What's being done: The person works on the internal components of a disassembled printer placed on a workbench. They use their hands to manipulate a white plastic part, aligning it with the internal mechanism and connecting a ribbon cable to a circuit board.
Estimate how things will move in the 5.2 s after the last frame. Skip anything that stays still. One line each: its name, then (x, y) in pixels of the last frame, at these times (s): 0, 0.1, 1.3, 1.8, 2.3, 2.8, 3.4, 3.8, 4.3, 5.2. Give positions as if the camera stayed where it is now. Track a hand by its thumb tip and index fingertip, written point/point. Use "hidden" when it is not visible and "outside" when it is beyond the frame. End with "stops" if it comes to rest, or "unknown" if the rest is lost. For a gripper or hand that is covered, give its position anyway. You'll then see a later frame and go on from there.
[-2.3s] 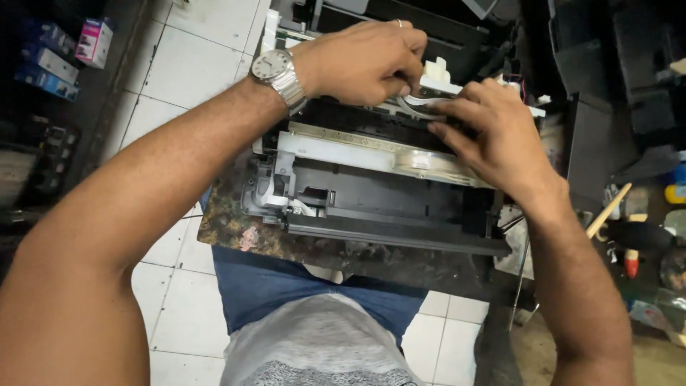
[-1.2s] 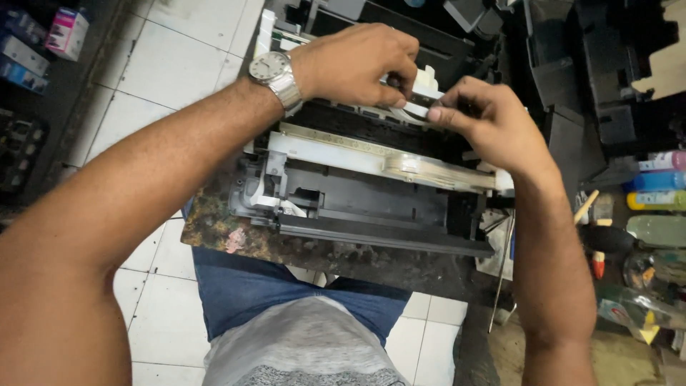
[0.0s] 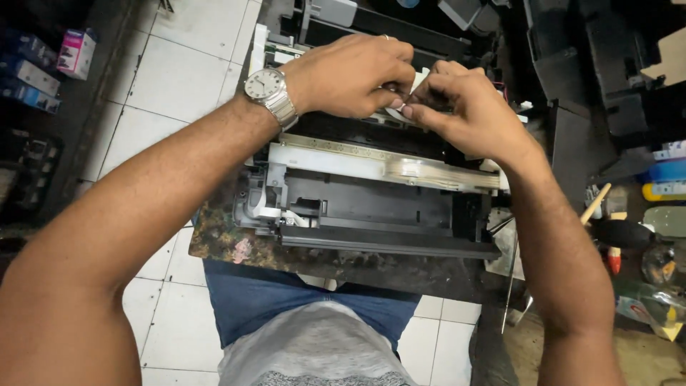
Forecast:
white flat ribbon cable: (398, 109) (396, 108) (425, 112) (431, 115) (434, 116) (416, 112) (412, 120) (406, 119) (408, 117) (415, 118)
left hand: (399, 104)/(391, 97) (399, 104)/(392, 97) (399, 102)/(394, 98) (396, 100)/(394, 98) (397, 101)/(395, 97) (400, 103)/(398, 98) (395, 110)/(401, 112) (399, 111)/(395, 106) stops
right hand: (403, 112)/(417, 113) (402, 114)/(410, 109) (454, 123)/(460, 122) (472, 130)/(480, 126) (479, 129)/(479, 122) (426, 137)/(429, 120) (427, 133)/(434, 125) (407, 129)/(419, 126) (414, 128)/(425, 125) (427, 130)/(436, 127)

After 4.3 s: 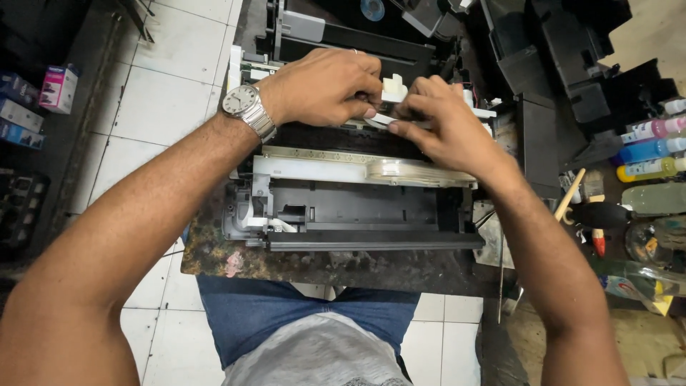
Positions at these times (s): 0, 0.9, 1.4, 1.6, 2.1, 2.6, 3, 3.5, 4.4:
white flat ribbon cable: (382, 120) (388, 120) (407, 120) (409, 120) (413, 120) (400, 124) (363, 109) (371, 109) (400, 122)
left hand: (373, 113)/(368, 109) (374, 115)/(368, 107) (377, 112)/(367, 107) (375, 113)/(367, 108) (364, 116)/(365, 112) (369, 124)/(366, 110) (370, 75)/(385, 83) (362, 63)/(382, 74) (360, 61)/(380, 76)
right hand: (388, 130)/(398, 126) (401, 131)/(409, 127) (443, 128)/(447, 125) (453, 125)/(455, 118) (476, 124)/(482, 117) (437, 125)/(443, 117) (361, 116)/(381, 127) (369, 113)/(382, 130) (424, 142)/(430, 144)

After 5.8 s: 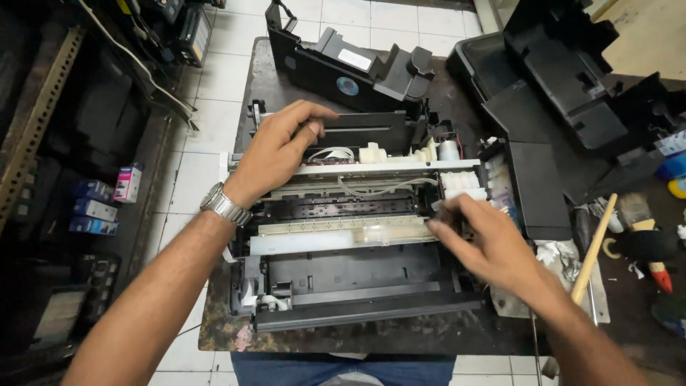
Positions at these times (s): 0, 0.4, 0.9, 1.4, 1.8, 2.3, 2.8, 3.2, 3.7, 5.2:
left hand: (314, 122)/(336, 117) (316, 143)/(315, 142) (301, 157)/(307, 159) (303, 156)/(307, 159) (299, 157)/(316, 150) (295, 163)/(315, 153) (293, 162)/(313, 154) (298, 166)/(315, 154) (293, 172)/(312, 159) (291, 169)/(318, 147)
right hand: (436, 233)/(437, 221) (432, 291)/(435, 292) (444, 305)/(446, 304) (447, 321)/(450, 318) (447, 310)/(449, 312) (424, 198)/(428, 161) (413, 192)/(422, 147) (428, 182)/(450, 141) (449, 174)/(466, 141) (434, 150)/(425, 146)

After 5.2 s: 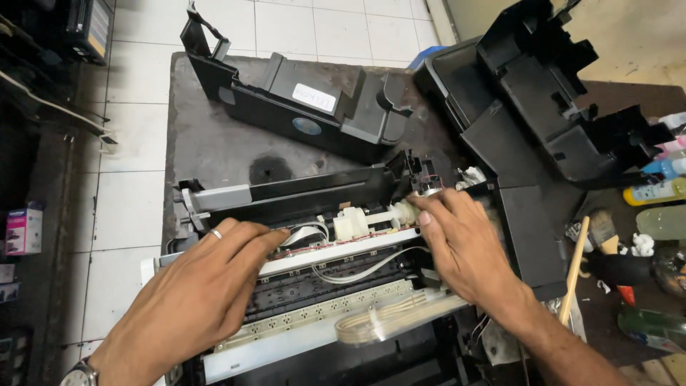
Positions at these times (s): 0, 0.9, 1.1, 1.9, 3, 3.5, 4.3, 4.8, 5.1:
left hand: (248, 268)/(282, 233) (249, 267)/(282, 236) (250, 266)/(282, 235) (248, 267)/(282, 235) (249, 268)/(281, 235) (228, 254)/(264, 208) (175, 226)/(186, 178) (198, 229)/(198, 180) (199, 235)/(193, 183)
right hand: (426, 219)/(410, 201) (425, 218)/(408, 201) (427, 217)/(409, 202) (406, 224)/(381, 196) (395, 217)/(372, 190) (395, 217)/(372, 185) (410, 231)/(399, 207) (429, 308)/(418, 243) (374, 295)/(365, 256)

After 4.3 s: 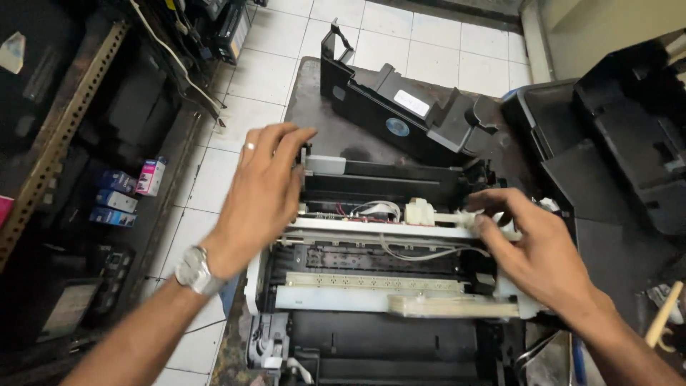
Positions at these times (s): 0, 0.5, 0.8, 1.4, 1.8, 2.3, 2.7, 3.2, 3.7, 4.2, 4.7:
grey sliding paper guide: (324, 165) (322, 166) (322, 168) (357, 167) (337, 145) (416, 173) (429, 186) (304, 181) (303, 154) (413, 173) (356, 169)
left hand: (294, 169)/(313, 134) (303, 181)/(313, 143) (304, 184)/(311, 143) (335, 177)/(322, 145) (316, 182)/(322, 145) (312, 185)/(322, 152) (314, 161)/(320, 141) (304, 153)/(316, 157) (289, 168)/(318, 142) (292, 173)/(318, 149) (291, 165)/(317, 142)
right hand: (476, 222)/(469, 202) (480, 295)/(481, 237) (434, 262)/(432, 230) (380, 227)/(381, 212) (332, 176)/(354, 143) (414, 174)/(448, 135) (453, 188)/(464, 170) (307, 155)/(301, 181) (314, 189)/(305, 179) (433, 205)/(421, 195) (326, 208)/(348, 192)

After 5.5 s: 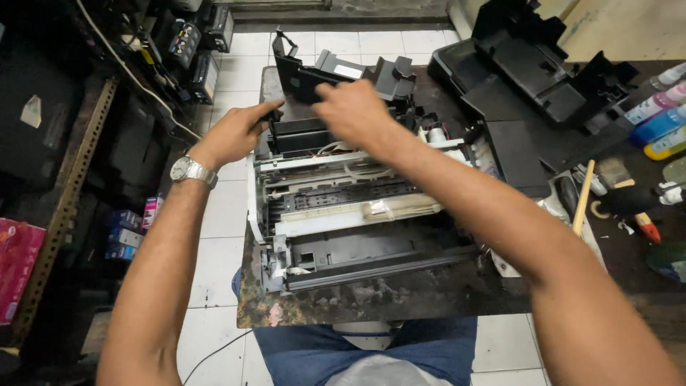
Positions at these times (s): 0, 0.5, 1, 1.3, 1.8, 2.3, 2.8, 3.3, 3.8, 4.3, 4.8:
grey sliding paper guide: (351, 120) (372, 117) stops
left hand: (266, 125)/(280, 106) (273, 144)/(285, 103) (375, 256)/(367, 212) (365, 265)/(358, 236) (348, 294)/(341, 280) (366, 244)/(360, 237) (361, 239)/(353, 245) (361, 245)/(344, 254) (360, 251)/(346, 253) (361, 245)/(347, 257) (348, 249)/(358, 228)
right hand: (329, 114)/(325, 118) (419, 156)/(421, 151) (427, 264)/(431, 249) (421, 273)/(429, 250) (435, 250)/(425, 248) (441, 258)/(433, 255) (442, 227)/(447, 242) (425, 222)/(437, 235) (421, 224)/(451, 242) (430, 226)/(458, 243) (424, 223)/(445, 238)

